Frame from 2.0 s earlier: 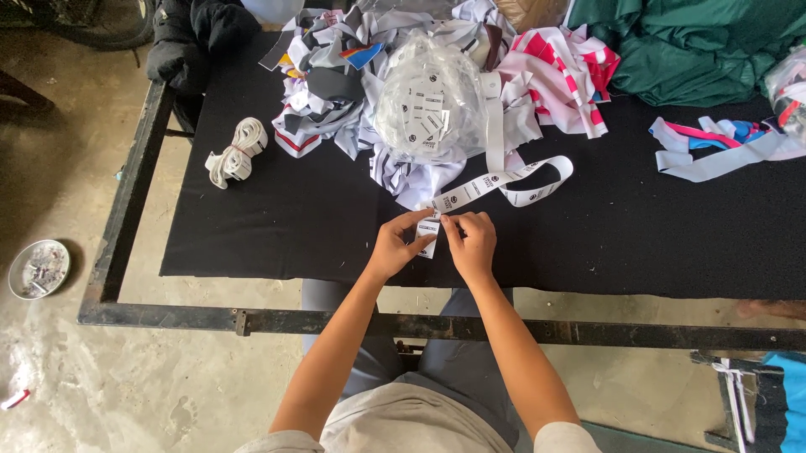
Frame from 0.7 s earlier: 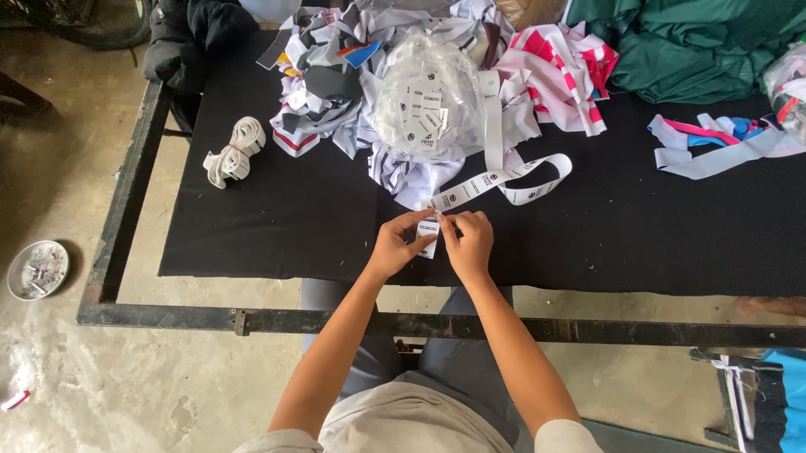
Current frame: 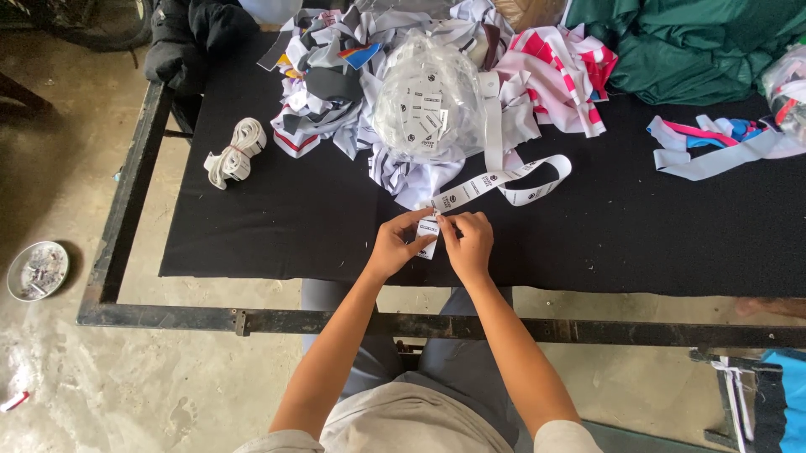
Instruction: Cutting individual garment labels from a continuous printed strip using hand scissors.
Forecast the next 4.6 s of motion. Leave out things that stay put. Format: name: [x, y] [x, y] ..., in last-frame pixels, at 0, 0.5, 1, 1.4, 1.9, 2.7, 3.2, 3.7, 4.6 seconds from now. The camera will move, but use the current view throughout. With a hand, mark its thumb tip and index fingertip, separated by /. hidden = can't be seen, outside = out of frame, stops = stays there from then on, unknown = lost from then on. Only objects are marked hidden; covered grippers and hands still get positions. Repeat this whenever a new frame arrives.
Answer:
long white printed label strip: [491, 181] [490, 182] [490, 181] [490, 181] [490, 180] [490, 181] [489, 180] [518, 190] [503, 168]
small thread snips: [450, 223] [450, 223] [450, 222] [450, 223] [450, 223] [452, 223] [454, 228] [468, 178] [457, 102]
single white garment label: hidden [426, 238] [428, 243] [429, 243] [430, 244] [429, 243] [428, 228] [436, 192] [432, 119]
left hand: [432, 239]/[430, 211] [431, 240]/[426, 209] [433, 242]/[429, 204] [434, 243]/[430, 206] [435, 245]/[432, 209] [433, 242]/[429, 207] [432, 234]/[422, 203] [433, 227]/[433, 221] [426, 220]/[430, 216]
right hand: [437, 217]/[445, 227] [440, 216]/[446, 227] [440, 216]/[446, 226] [440, 216]/[445, 226] [439, 216]/[445, 225] [444, 213]/[447, 227] [431, 230]/[435, 226] [441, 177]/[449, 180] [436, 103]/[451, 110]

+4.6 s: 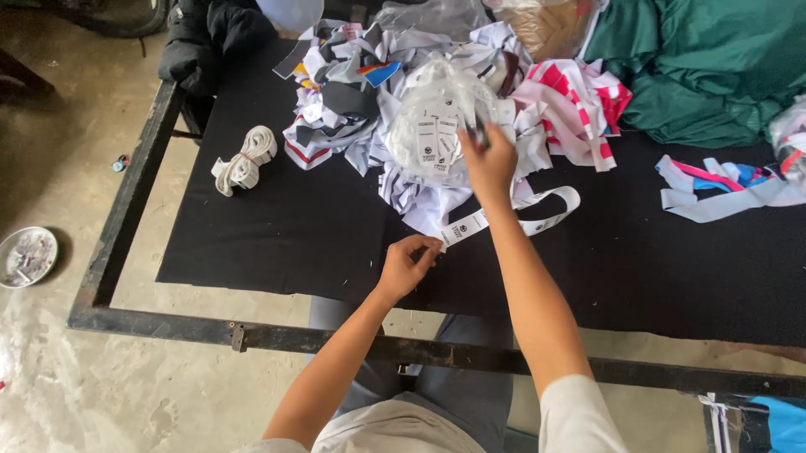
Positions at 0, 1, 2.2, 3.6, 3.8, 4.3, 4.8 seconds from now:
long white printed label strip: [519, 204] [497, 207] [492, 221] [470, 246] [461, 234] [461, 227] [501, 237]
small thread snips: [477, 133] [494, 249] [486, 269] [462, 300] [466, 291] [447, 287] [513, 254]
left hand: [437, 249]/[441, 245] [421, 240]/[412, 222] [428, 246]/[423, 230] [445, 265]/[449, 241] [430, 250]/[428, 228] [424, 246]/[421, 225] [447, 268]/[450, 243]
right hand: [456, 132]/[470, 140] [498, 251]/[504, 238] [497, 248]/[498, 244] [460, 272]/[459, 272] [468, 264]/[462, 247] [441, 273]/[452, 241] [504, 252]/[528, 219]

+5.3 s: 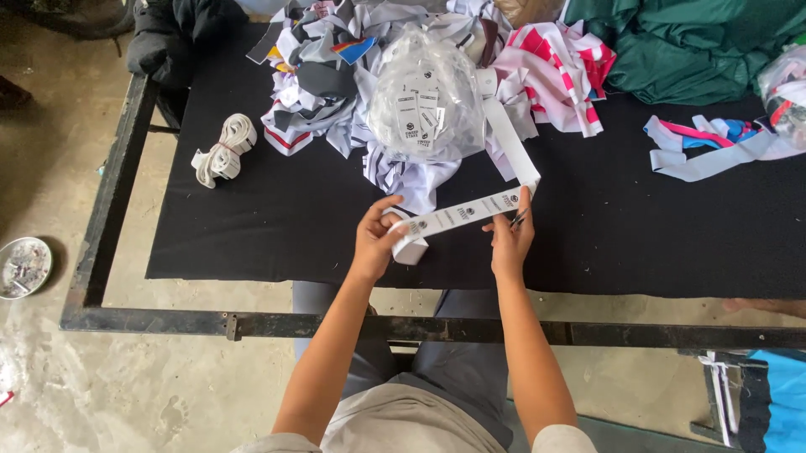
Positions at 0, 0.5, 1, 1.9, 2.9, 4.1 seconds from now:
small thread snips: [515, 221] [450, 248] [435, 258] [526, 227] [458, 238] [460, 234]
left hand: [406, 226]/[399, 198] [396, 213]/[385, 193] [421, 231]/[412, 203] [388, 214]/[367, 192] [373, 207]/[357, 195] [445, 258]/[420, 213]
right hand: [498, 217]/[530, 182] [445, 234]/[442, 208] [431, 243]/[429, 213] [523, 215]/[552, 192] [464, 235]/[469, 196] [447, 222]/[452, 217]

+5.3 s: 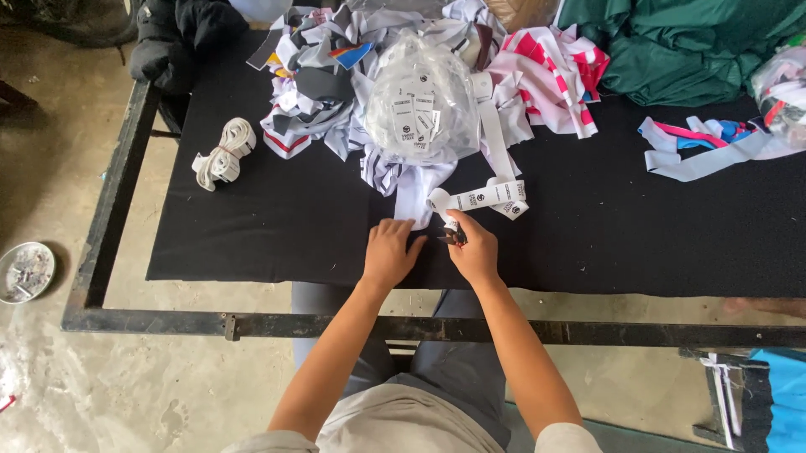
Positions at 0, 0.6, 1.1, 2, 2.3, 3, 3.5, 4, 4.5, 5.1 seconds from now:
small thread snips: [453, 235] [463, 231] [470, 228] [470, 226] [475, 223] [476, 224] [474, 228] [473, 230] [446, 257] [420, 272]
white fabric scrap: [414, 196] [410, 183] [417, 171] stops
left hand: [425, 239]/[413, 222] [425, 214]/[417, 203] [412, 187]/[405, 183] [425, 237]/[417, 229] [426, 237]/[420, 224] [437, 249]/[426, 230] [434, 247]/[417, 221] [436, 256]/[411, 228] [433, 212]/[434, 238] [405, 200]/[411, 210]
right hand: [447, 229]/[448, 213] [452, 222]/[455, 209] [459, 218]/[464, 206] [456, 214]/[463, 205] [463, 212]/[468, 205] [462, 212]/[468, 206] [460, 217]/[465, 210] [460, 217]/[463, 208] [448, 236]/[436, 221] [427, 248]/[411, 245]

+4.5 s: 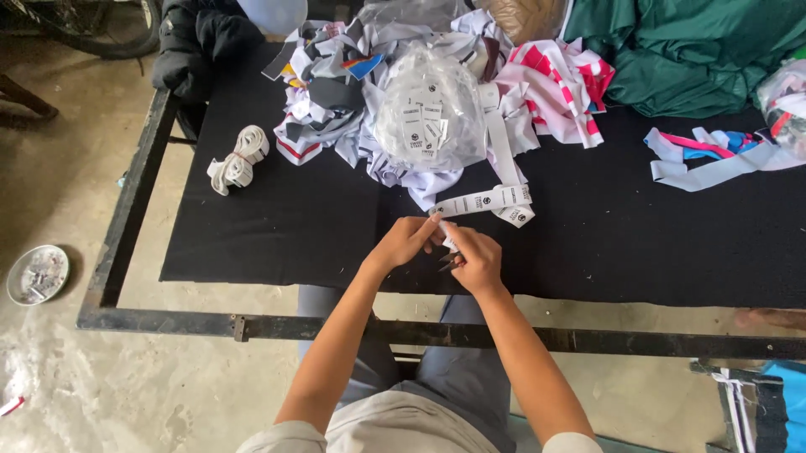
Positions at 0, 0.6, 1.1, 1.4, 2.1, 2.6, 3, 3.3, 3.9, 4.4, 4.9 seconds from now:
long white printed label strip: [496, 199] [492, 198] [489, 211] [490, 210] [486, 210] [478, 205] [479, 204] [479, 215] stops
small thread snips: [452, 260] [427, 276] [432, 265] [459, 248] [474, 236] [497, 231] [494, 230] [479, 233] [495, 229] stops
left hand: [440, 216]/[441, 242] [412, 204]/[418, 214] [429, 221]/[427, 213] [428, 217]/[427, 212] [437, 238]/[434, 210] [421, 216]/[422, 211] [423, 222]/[423, 210] [436, 232]/[433, 211] [443, 244]/[441, 238] [444, 239]/[444, 237] [437, 240]/[437, 220]
right hand: [455, 240]/[443, 225] [434, 252]/[418, 248] [440, 244]/[425, 238] [442, 237]/[447, 209] [460, 231]/[460, 206] [476, 223]/[484, 192] [472, 227]/[472, 203] [457, 239]/[443, 225] [470, 234]/[451, 222] [466, 235]/[448, 218] [466, 235]/[449, 214]

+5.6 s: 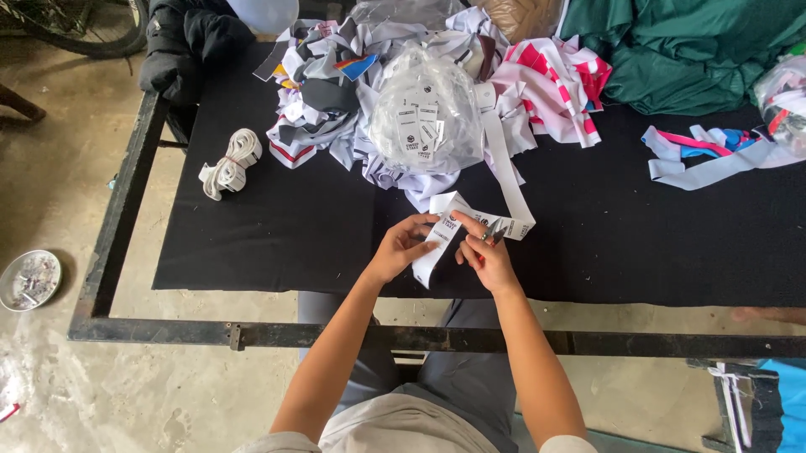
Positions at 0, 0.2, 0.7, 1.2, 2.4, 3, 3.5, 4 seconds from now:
left hand: [434, 246]/[437, 218] [436, 243]/[441, 223] [437, 254]/[443, 235] [436, 251]/[444, 236] [427, 236]/[431, 212] [427, 238]/[432, 219] [427, 237]/[432, 216] [434, 239]/[437, 221]
right hand: [469, 238]/[454, 212] [464, 242]/[448, 218] [461, 242]/[447, 218] [459, 244]/[444, 219] [461, 239]/[453, 221] [453, 243]/[439, 218] [455, 244]/[441, 226] [463, 242]/[446, 226]

